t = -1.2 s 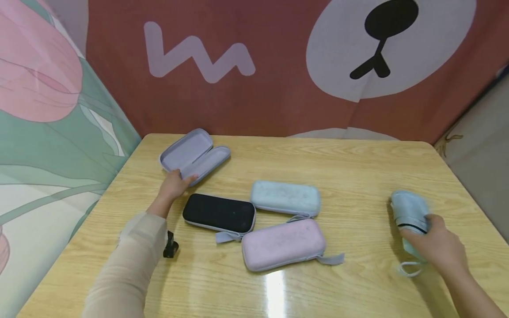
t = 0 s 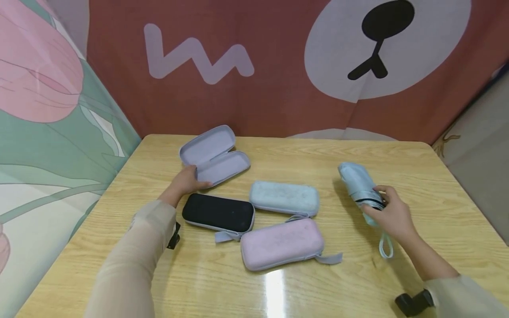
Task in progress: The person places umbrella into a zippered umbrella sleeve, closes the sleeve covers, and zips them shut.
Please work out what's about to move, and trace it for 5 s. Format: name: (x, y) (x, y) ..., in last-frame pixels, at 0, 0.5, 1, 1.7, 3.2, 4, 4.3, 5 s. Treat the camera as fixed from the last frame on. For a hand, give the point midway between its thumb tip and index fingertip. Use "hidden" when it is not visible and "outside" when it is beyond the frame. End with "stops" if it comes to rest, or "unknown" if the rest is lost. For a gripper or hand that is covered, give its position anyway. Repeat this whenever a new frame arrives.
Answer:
periwinkle blue zippered umbrella case: (215, 158) (230, 156) (236, 156) (244, 156) (249, 156) stops
light blue folded umbrella: (362, 192) (342, 181) (320, 170) (293, 165) (265, 168) (259, 168) (253, 167) (248, 168)
left hand: (204, 175) (217, 173) (223, 169) (230, 168) (234, 166) (231, 171) stops
right hand: (372, 196) (351, 187) (331, 177) (305, 171) (278, 170) (270, 165) (265, 165) (259, 166)

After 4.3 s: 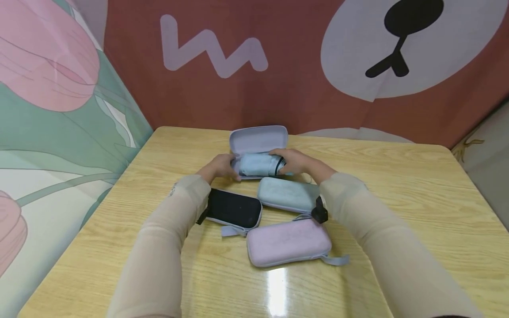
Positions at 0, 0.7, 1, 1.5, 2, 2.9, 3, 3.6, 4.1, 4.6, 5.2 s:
left hand: (240, 167) (241, 167) (241, 169) (242, 169) (241, 170) (240, 169) (240, 168) (240, 165) (240, 162) (235, 153) (238, 143)
right hand: (275, 162) (269, 163) (275, 162) (286, 170) (291, 167) (287, 168) (287, 168) (281, 164) (281, 162) (283, 159) (282, 151)

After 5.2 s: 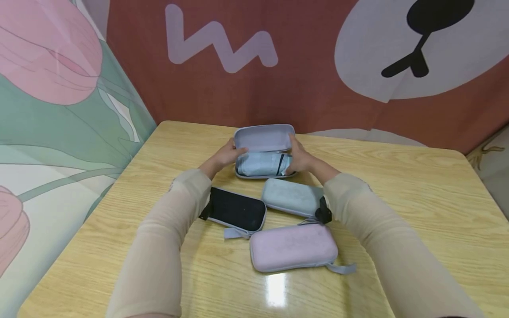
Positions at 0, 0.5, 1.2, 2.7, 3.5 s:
periwinkle blue zippered umbrella case: (265, 152) (266, 154) (268, 157) (267, 164) (269, 166)
left hand: (244, 141) (240, 139) (243, 145) (247, 160) (256, 161)
right hand: (289, 151) (292, 148) (296, 153) (292, 160) (292, 165)

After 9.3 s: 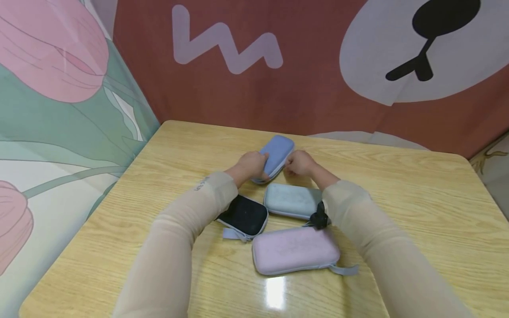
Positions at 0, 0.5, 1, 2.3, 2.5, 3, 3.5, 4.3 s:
periwinkle blue zippered umbrella case: (273, 159) (272, 159) (273, 157) (268, 159) (267, 160) (261, 162) (259, 165) (258, 165)
left hand: (272, 166) (267, 169) (275, 169) (282, 170) (277, 169) (274, 167) (266, 164) (263, 164)
right hand: (291, 170) (290, 169) (291, 170) (296, 176) (297, 175) (298, 176) (297, 178) (290, 181)

